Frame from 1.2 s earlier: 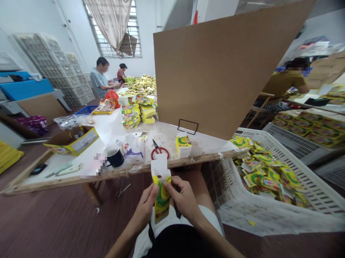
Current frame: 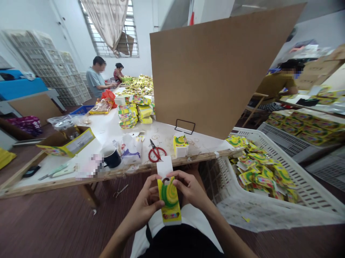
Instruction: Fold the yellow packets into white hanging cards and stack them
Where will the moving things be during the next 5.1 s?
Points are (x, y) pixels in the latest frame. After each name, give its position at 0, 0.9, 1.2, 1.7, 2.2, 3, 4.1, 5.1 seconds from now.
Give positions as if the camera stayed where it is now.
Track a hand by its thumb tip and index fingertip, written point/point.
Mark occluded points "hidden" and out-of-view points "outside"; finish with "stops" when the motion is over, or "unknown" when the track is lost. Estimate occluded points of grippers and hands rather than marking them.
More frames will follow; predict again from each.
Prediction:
yellow crayon box: (169, 195) (168, 196) (167, 197) (220, 150) hidden hidden hidden hidden
yellow crayon box: (180, 142) (180, 142) (180, 142) (180, 142) (180, 142) (181, 144) (161, 186) (167, 192)
left hand: (166, 203)/(161, 180) (166, 198)/(163, 177) (165, 197)/(160, 176) (163, 191)/(154, 169) (159, 188)/(158, 176) (165, 192)/(167, 186) (159, 187)/(162, 178) (162, 193)/(155, 171)
right hand: (172, 182)/(167, 179) (169, 185)/(167, 173) (170, 188)/(167, 173) (216, 152)/(216, 148) (180, 148)/(181, 146) (181, 152)/(181, 150) (162, 183)/(160, 180) (170, 190)/(169, 173)

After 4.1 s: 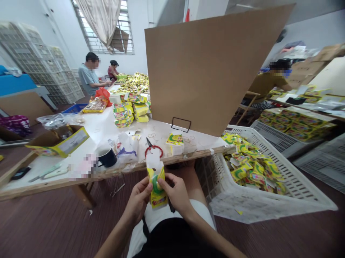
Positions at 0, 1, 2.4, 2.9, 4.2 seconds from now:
yellow crayon box: (157, 183) (162, 188) (163, 195) hidden hidden
yellow crayon box: (175, 139) (175, 139) (175, 139) (175, 139) (159, 185)
left hand: (155, 183)/(158, 175) (158, 189)/(151, 168) (160, 192)/(156, 176) (163, 190)/(159, 173) (156, 184)/(159, 176)
right hand: (158, 179)/(156, 177) (166, 186)/(165, 170) (166, 184)/(163, 173) (202, 142)/(205, 136) (163, 181)/(159, 175)

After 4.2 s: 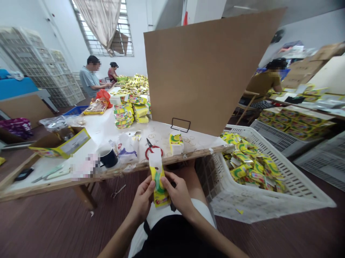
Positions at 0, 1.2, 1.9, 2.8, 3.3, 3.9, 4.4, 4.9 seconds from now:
yellow crayon box: (158, 182) (166, 196) (165, 193) (224, 144) hidden hidden hidden hidden
yellow crayon box: (176, 140) (176, 140) (176, 140) (176, 140) (174, 139) (153, 175) (159, 182) (161, 183)
left hand: (156, 181)/(159, 174) (163, 195)/(161, 176) (163, 193)/(161, 174) (161, 189)/(157, 170) (159, 186)/(160, 178) (147, 174)/(160, 173) (157, 181)/(161, 175) (159, 185)/(151, 166)
right hand: (162, 178)/(159, 173) (174, 177)/(167, 176) (169, 181)/(167, 171) (211, 144)/(213, 140) (171, 145)/(173, 144) (154, 198)/(153, 204) (162, 177)/(158, 177) (167, 180)/(168, 166)

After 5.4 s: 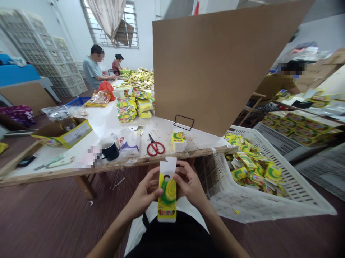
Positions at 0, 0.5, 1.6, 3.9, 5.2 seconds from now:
yellow crayon box: (178, 137) (178, 137) (178, 137) (182, 138) (156, 181)
left hand: (164, 189)/(162, 167) (163, 185)/(162, 169) (163, 185)/(160, 169) (182, 223)/(196, 224) (156, 182)/(156, 174)
right hand: (174, 174)/(170, 169) (169, 180)/(168, 170) (170, 177)/(167, 169) (191, 157)/(194, 161) (161, 180)/(162, 181)

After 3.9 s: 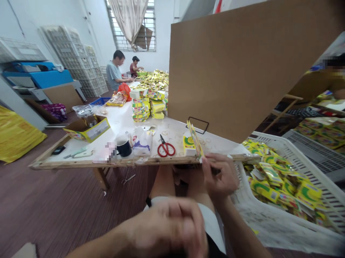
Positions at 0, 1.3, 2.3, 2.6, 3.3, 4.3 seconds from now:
yellow crayon box: (196, 142) (165, 182) (167, 191) (167, 194) (184, 173) hidden
yellow crayon box: (188, 143) (188, 143) (188, 143) (188, 143) (188, 143) (157, 171)
left hand: (191, 232)/(206, 236) (166, 184)/(166, 175) (167, 191)/(166, 175) (167, 191)/(166, 174) (166, 188)/(161, 169) (153, 170)/(161, 165)
right hand: (204, 163)/(207, 168) (170, 182)/(171, 184) (173, 184)/(170, 173) (171, 186)/(172, 173) (199, 169)/(200, 167) (169, 189)/(159, 177)

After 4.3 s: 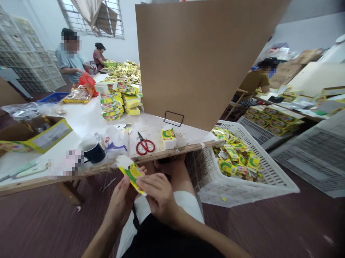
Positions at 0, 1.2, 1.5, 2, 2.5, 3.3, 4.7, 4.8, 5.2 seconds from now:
yellow crayon box: (133, 176) (140, 191) (143, 196) (148, 185) (155, 201) (150, 198) hidden hidden hidden
yellow crayon box: (169, 134) (169, 134) (169, 134) (169, 134) (169, 134) (169, 134) (162, 140) (132, 168) (140, 190)
left hand: (129, 175)/(139, 167) (137, 182)/(149, 180) (144, 185)/(153, 185) (145, 185)/(145, 176) (151, 199)/(149, 186) (148, 193)/(147, 174) (139, 180)/(145, 173) (127, 174)/(142, 170) (137, 186)/(143, 175)
right hand: (147, 191)/(136, 181) (154, 182)/(151, 169) (158, 177)/(157, 175) (152, 180)/(150, 182) (159, 179)/(159, 189) (152, 186)/(153, 173) (160, 146)/(159, 148) (144, 178)/(141, 180) (145, 184)/(145, 170)

